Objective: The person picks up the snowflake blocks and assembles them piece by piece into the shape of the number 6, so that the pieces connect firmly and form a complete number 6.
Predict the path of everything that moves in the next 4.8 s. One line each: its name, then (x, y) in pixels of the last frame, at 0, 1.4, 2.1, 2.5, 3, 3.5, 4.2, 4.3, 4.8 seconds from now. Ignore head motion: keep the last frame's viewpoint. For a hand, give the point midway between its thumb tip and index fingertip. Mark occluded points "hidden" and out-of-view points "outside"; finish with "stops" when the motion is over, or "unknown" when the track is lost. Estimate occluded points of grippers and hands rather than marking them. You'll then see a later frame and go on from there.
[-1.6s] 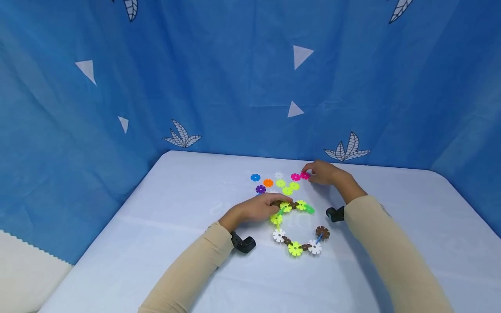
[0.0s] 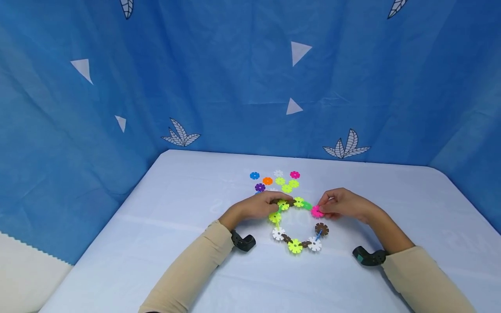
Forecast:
pink snowflake block: (317, 211) (310, 210) (295, 205) stops
neon yellow snowflake block: (294, 183) (294, 183) (294, 183) (294, 183) (302, 190) (305, 208) (300, 207) stops
right hand: (319, 211) (312, 206) (302, 196) (297, 183) (304, 192) (309, 208) (302, 211) stops

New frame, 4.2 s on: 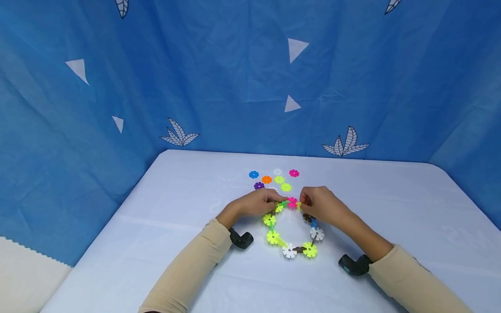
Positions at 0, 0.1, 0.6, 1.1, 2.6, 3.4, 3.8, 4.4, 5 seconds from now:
right hand: (301, 210) (301, 210) (299, 209) (312, 213) (309, 207) (307, 207) (305, 207) (296, 191) (292, 193)

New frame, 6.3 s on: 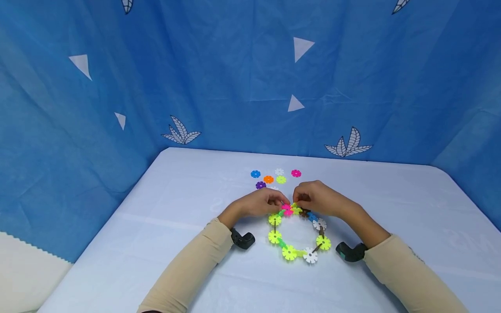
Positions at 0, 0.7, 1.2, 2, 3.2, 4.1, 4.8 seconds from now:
pink snowflake block: (296, 173) (296, 173) (296, 173) (298, 175) (298, 202) (294, 203) (293, 204)
right hand: (296, 208) (294, 209) (302, 190) (299, 177) (299, 201) (294, 203) (295, 190)

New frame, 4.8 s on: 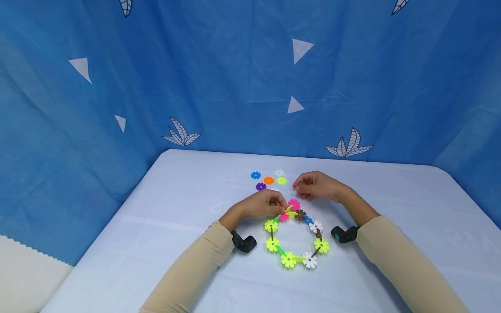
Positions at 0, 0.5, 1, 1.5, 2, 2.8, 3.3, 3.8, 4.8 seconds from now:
neon yellow snowflake block: (282, 181) (282, 181) (290, 187) (302, 197) (300, 199) (296, 201) (294, 201) (290, 201) (290, 203)
right hand: (296, 191) (285, 183) (292, 188) (304, 197) (303, 201) (298, 201) (295, 202) (291, 203) (282, 179)

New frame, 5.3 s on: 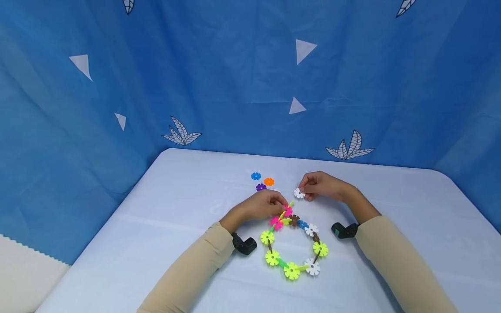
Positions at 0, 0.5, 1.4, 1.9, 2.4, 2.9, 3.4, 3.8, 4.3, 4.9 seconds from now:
white snowflake block: (299, 193) (296, 199) (293, 199) (290, 199) stops
white snowflake block: hidden hidden hidden hidden hidden hidden (276, 190) (293, 190) (300, 199) (297, 199)
right hand: (301, 191) (299, 198) (295, 198) (292, 198) (291, 197) (281, 187) (276, 194) (296, 190) (303, 201) (301, 201)

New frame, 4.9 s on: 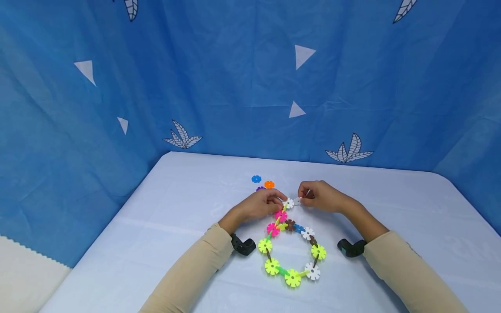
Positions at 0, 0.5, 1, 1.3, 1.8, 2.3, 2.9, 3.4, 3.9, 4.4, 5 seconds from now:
orange snowflake block: (269, 184) (269, 184) (269, 184) (269, 184) (269, 184) (270, 185) (301, 193) (301, 200) (298, 201) stops
right hand: (301, 203) (299, 204) (296, 205) (295, 204) (281, 177) (271, 188) (300, 191) (301, 198) (300, 201) (298, 201) (285, 185)

